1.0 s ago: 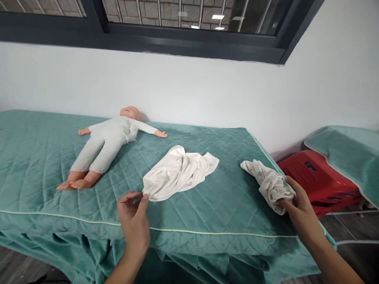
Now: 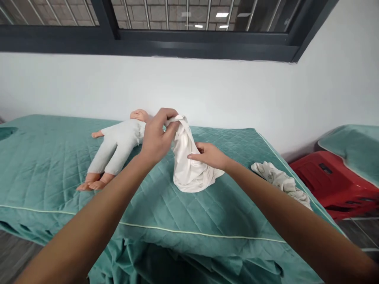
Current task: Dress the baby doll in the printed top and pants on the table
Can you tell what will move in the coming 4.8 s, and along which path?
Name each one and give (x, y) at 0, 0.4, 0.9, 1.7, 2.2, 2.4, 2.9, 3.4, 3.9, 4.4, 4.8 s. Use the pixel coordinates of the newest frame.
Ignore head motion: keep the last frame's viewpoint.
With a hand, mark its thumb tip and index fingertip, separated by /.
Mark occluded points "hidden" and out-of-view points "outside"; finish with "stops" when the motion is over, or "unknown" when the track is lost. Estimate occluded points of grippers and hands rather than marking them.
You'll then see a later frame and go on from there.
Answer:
white printed baby top: (189, 162) (208, 166) (235, 169) (208, 139) (189, 184) (192, 185) (210, 149) (205, 171) (200, 176) (201, 164) (201, 158)
left hand: (173, 124)/(177, 119) (193, 127)/(198, 104) (194, 123)/(211, 113) (305, 65)/(276, 86) (189, 165)/(190, 160) (187, 160)/(188, 159) (170, 125)/(178, 119) (168, 137)/(170, 135) (188, 159)/(191, 158) (191, 147)/(184, 137) (191, 144)/(185, 135)
right hand: (188, 154)/(189, 154) (233, 122)/(220, 125) (286, 131)/(263, 121) (190, 169)/(185, 158) (195, 188)/(193, 188) (196, 160)/(193, 150) (246, 126)/(238, 122) (237, 143)/(235, 142) (205, 160)/(211, 154) (208, 152)/(215, 141) (207, 147)/(214, 138)

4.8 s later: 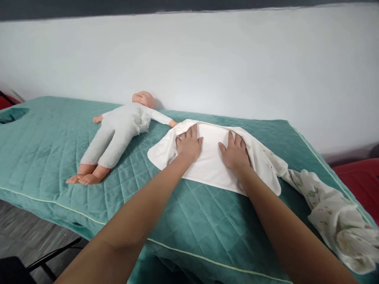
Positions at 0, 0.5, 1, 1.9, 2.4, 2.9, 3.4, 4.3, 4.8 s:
white printed baby top: (212, 155) (210, 157) (210, 156) (224, 160) (223, 159) (223, 161) (224, 160) (220, 160) (220, 159)
left hand: (202, 137)/(195, 125) (200, 142)/(192, 134) (196, 169)/(194, 156) (178, 160)/(180, 157) (151, 144)/(156, 141) (157, 142)/(159, 140) (185, 175)/(183, 171) (156, 158)/(156, 156) (165, 166)/(172, 163)
right hand: (221, 143)/(231, 132) (219, 146)/(229, 139) (213, 176)/(219, 161) (188, 134)/(191, 133) (184, 143)/(188, 133) (184, 137)/(184, 131) (182, 138)/(181, 130) (188, 131)/(184, 132) (176, 141)/(179, 133)

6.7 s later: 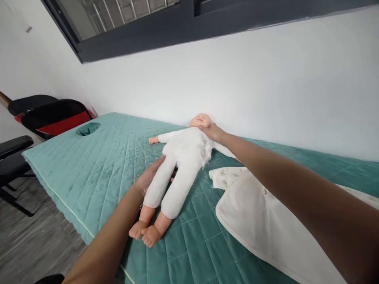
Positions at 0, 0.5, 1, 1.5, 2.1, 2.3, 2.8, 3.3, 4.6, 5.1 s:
baby doll: (187, 150) (297, 188) (363, 226) (318, 216) (364, 238) (374, 244) (368, 241) (362, 239) outside (363, 221)
white printed baby top: (278, 221) (278, 221) (278, 221) (259, 226) (265, 216) (264, 218) (266, 217) (278, 225) (290, 231) outside
left hand: (168, 156)/(178, 165) (281, 204)/(268, 192) (341, 232)/(325, 229) (260, 182)/(258, 179) (252, 175)/(247, 175) (243, 174)/(241, 173) (248, 182)/(244, 180) (256, 183)/(256, 179) (300, 183)/(296, 185) (312, 166)/(310, 180)

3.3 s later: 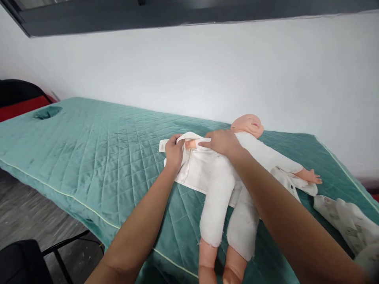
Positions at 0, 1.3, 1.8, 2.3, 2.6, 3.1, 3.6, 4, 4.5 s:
baby doll: (233, 163) (241, 159) (230, 151) (228, 158) (226, 157) (225, 156) (224, 160) (218, 153) (222, 155)
white printed baby top: (197, 166) (199, 165) (252, 188) (261, 196) (210, 153) (212, 155) (207, 163) (208, 144) (250, 186)
left hand: (184, 140)/(185, 138) (205, 135)/(207, 139) (213, 124)/(211, 133) (242, 139)/(243, 144) (202, 172)/(201, 164) (205, 179)/(209, 182) (234, 132)/(235, 136) (268, 163)/(272, 163) (260, 152)/(267, 150)
right hand: (200, 142)/(207, 142) (264, 154)/(262, 150) (246, 155)/(246, 139) (242, 155)/(242, 142) (242, 157)/(242, 143) (242, 157)/(242, 143) (240, 158)/(241, 143) (238, 160)/(229, 151) (262, 166)/(270, 168)

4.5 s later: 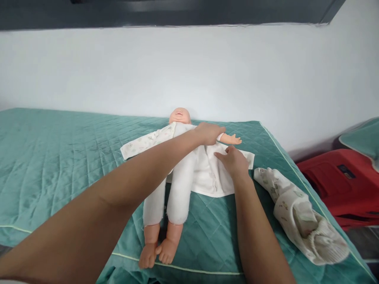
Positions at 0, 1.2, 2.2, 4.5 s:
white printed baby top: (210, 172) (197, 153) (181, 154) (183, 145)
right hand: (218, 153)/(225, 153) (194, 159)/(191, 138) (206, 148)/(202, 141) (217, 137)/(216, 135)

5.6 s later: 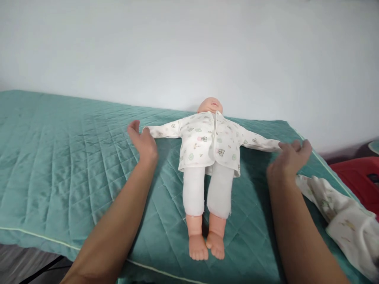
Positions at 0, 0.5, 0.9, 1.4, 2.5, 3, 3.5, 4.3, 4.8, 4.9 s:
white printed baby top: (210, 142) (210, 141) (211, 144) (215, 141) (238, 162) stops
white printed baby pants: (346, 221) (346, 221) (346, 221) (346, 221) (346, 221) (338, 225) (272, 252) (209, 232) (202, 215) (198, 227)
left hand: (146, 129)/(137, 121) (181, 171)/(183, 155) (178, 169)/(182, 169) (192, 155)/(192, 152) (159, 176)/(153, 192) (170, 222)/(151, 232) unknown
right hand: (278, 144)/(294, 134) (232, 176)/(238, 159) (242, 175)/(240, 165) (234, 170)/(228, 161) (293, 215)/(291, 205) outside/(371, 246) unknown

